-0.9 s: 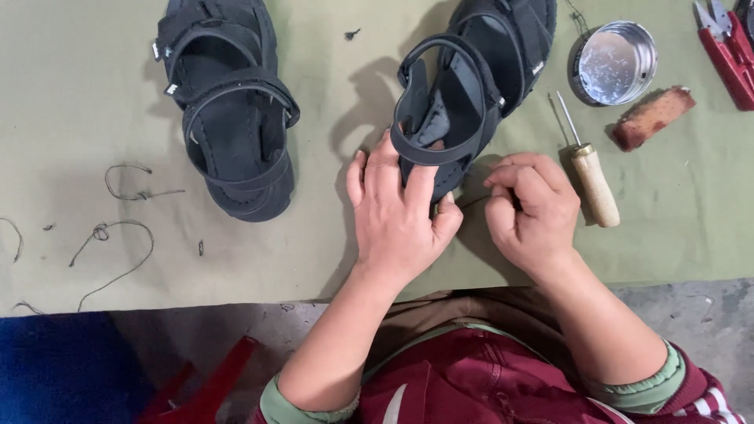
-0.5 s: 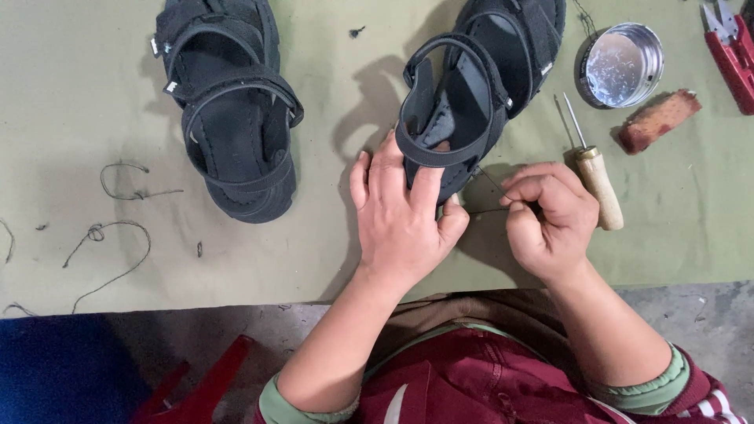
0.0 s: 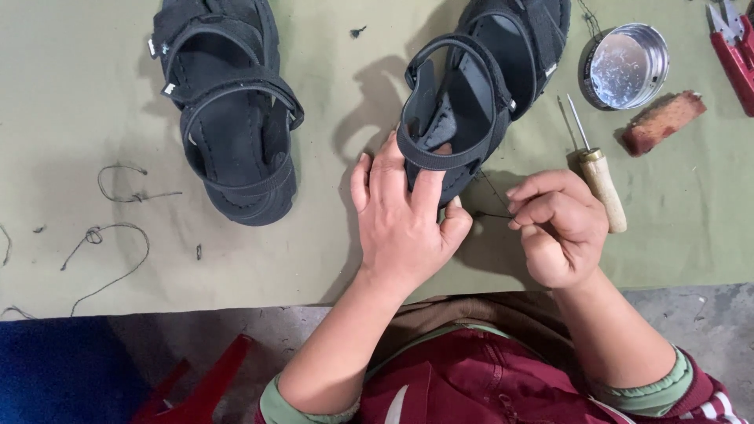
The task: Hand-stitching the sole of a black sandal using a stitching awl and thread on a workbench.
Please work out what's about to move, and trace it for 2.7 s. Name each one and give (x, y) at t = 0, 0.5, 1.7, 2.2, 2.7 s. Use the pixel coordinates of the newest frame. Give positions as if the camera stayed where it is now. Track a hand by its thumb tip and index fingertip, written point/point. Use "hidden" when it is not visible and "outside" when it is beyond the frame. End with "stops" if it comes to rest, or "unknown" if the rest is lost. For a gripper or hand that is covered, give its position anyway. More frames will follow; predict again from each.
black sandal: (481, 91) (480, 91) (485, 91) (498, 106) (498, 106)
black stitching thread: (502, 205) (494, 198) (503, 192) (526, 194) (572, 198)
left hand: (449, 200)/(440, 145) (449, 199)/(438, 142) (450, 205)/(434, 171) (404, 157)/(413, 165) (511, 270)/(548, 247)
right hand: (531, 220)/(517, 228) (528, 225)/(517, 236) (540, 222)/(528, 231) (568, 217)/(562, 226) (591, 209)/(592, 213)

